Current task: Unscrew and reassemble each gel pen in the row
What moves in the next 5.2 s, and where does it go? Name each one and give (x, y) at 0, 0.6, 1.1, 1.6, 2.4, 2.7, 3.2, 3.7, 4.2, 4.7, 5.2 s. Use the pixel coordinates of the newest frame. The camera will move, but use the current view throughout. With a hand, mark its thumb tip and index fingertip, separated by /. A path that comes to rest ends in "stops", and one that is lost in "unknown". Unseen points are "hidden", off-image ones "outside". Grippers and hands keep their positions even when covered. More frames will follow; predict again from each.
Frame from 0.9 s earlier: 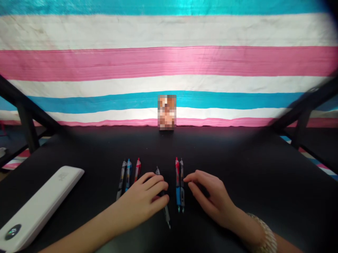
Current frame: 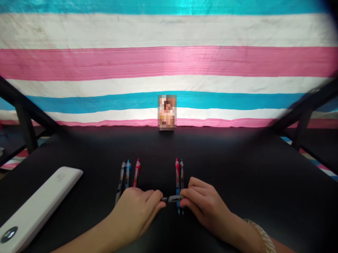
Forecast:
gel pen with grey grip: (163, 200) (163, 197) (164, 203) (166, 179) (168, 180) (167, 179) (166, 180) (165, 178) (166, 176) (164, 172) (164, 172)
left hand: (164, 203)/(160, 206) (164, 200)/(160, 202) (162, 200)/(158, 219) (147, 180)/(153, 174) (147, 178)/(152, 176) (147, 177)/(152, 175) (147, 177)/(152, 176) (147, 177)/(151, 175) (146, 175)/(150, 172) (143, 171)/(146, 171) (142, 172)/(145, 172)
right hand: (182, 199)/(180, 203) (182, 196)/(179, 197) (185, 195)/(182, 205) (191, 180)/(191, 192) (189, 178)/(192, 192) (187, 180)/(190, 189) (187, 179)/(191, 192) (188, 176)/(194, 191) (190, 176)/(194, 183) (207, 176)/(212, 175) (209, 176)/(214, 175)

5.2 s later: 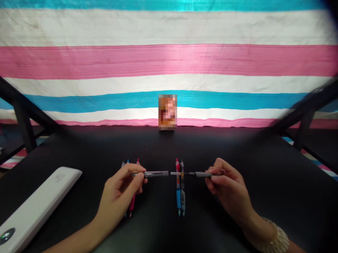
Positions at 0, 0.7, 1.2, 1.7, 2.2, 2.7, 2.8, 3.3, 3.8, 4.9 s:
gel pen with grey grip: (165, 174) (168, 181) (168, 179) (167, 181) (168, 180) (167, 185) (167, 185) (155, 182) (145, 196) (136, 190)
left hand: (142, 173)/(145, 173) (149, 179)/(153, 179) (147, 178)/(150, 177) (148, 177)/(151, 177) (149, 177)/(152, 177) (148, 178)/(152, 177) (147, 179)/(153, 178) (146, 172)/(147, 169) (145, 171)/(143, 163) (143, 167)/(142, 157)
right hand: (211, 177)/(216, 176) (196, 183)/(195, 183) (196, 181)/(193, 182) (194, 183)/(190, 186) (191, 183)/(190, 182) (192, 190)/(204, 207) (192, 190)/(205, 208) (189, 195)/(187, 197) (190, 191)/(186, 195) (189, 191)/(186, 195)

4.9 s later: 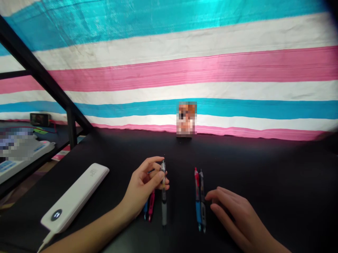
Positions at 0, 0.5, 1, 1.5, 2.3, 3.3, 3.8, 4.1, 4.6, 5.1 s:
gel pen with grey grip: (164, 193) (160, 188) (155, 186) (156, 191) (169, 176) stops
red gel pen with blue grip: (198, 198) (198, 198) (198, 198) (198, 198) (190, 198) (181, 209) (183, 204) (182, 212) (191, 196) (189, 196)
left hand: (165, 172)/(163, 162) (161, 163)/(158, 157) (164, 164)/(161, 157) (164, 171)/(167, 161) (188, 204)/(198, 203) unknown
right hand: (212, 204)/(208, 208) (212, 203)/(209, 209) (211, 204)/(208, 210) (211, 204)/(208, 211) (222, 199)/(216, 203) (210, 216)/(208, 220) (209, 204)/(204, 205) (210, 201)/(208, 210) (217, 195)/(208, 195) (208, 199)/(208, 199)

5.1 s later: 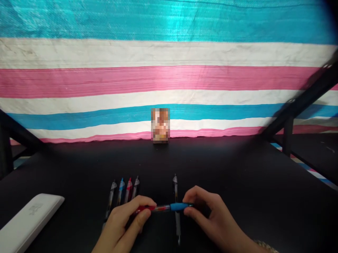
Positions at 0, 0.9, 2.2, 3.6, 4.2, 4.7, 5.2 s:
red gel pen with blue grip: (165, 208) (163, 205) (159, 199) (159, 203) (159, 204) (160, 209) (160, 208)
left hand: (151, 208)/(157, 210) (149, 204)/(154, 204) (142, 195)/(144, 197) (144, 201)/(146, 203) (146, 199)/(146, 204) stops
right hand: (183, 207)/(183, 207) (183, 202)/(183, 207) (194, 196)/(194, 195) (193, 204)/(192, 201) (190, 205)/(186, 204) (190, 206)/(187, 210) (187, 211)/(183, 210)

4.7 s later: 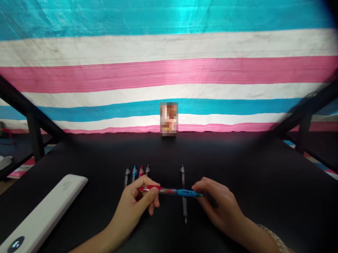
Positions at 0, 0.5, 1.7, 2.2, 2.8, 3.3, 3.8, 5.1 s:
red gel pen with blue grip: (171, 191) (170, 191) (168, 192) (146, 186) (147, 191) (147, 190) (148, 190) (150, 194)
gel pen with grey grip: (184, 194) (184, 194) (184, 194) (184, 194) (184, 194) (184, 194) (184, 194) (173, 207)
left hand: (159, 184)/(159, 188) (159, 184)/(159, 188) (158, 189)/(156, 187) (147, 168)/(141, 152) (151, 171)/(146, 161) (150, 171)/(146, 162) (153, 170)/(149, 161) (181, 216)/(195, 224)
right hand: (197, 191)/(194, 194) (194, 195)/(191, 194) (190, 197)/(194, 216) (194, 196)/(186, 193) (194, 195)/(186, 190) (193, 194)/(185, 190) (193, 195)/(186, 192) (202, 190)/(194, 185)

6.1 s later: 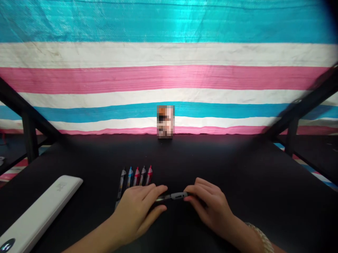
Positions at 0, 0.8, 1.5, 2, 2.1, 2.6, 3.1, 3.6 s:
gel pen with grey grip: (165, 197) (167, 186) (166, 185) (166, 186) (166, 184) (165, 184) (164, 180) (166, 184)
left hand: (162, 203)/(166, 193) (154, 186)/(156, 185) (153, 184)/(156, 183) (152, 184)/(154, 182) (151, 183)/(154, 182) (152, 183)/(153, 182) (146, 180)/(148, 179) (149, 183)/(151, 182)
right hand: (187, 193)/(184, 196) (187, 185)/(189, 193) (186, 184)/(189, 193) (187, 182)/(190, 194) (186, 183)/(187, 190) (189, 185)/(194, 186) (203, 180)/(207, 180) (198, 183)/(202, 183)

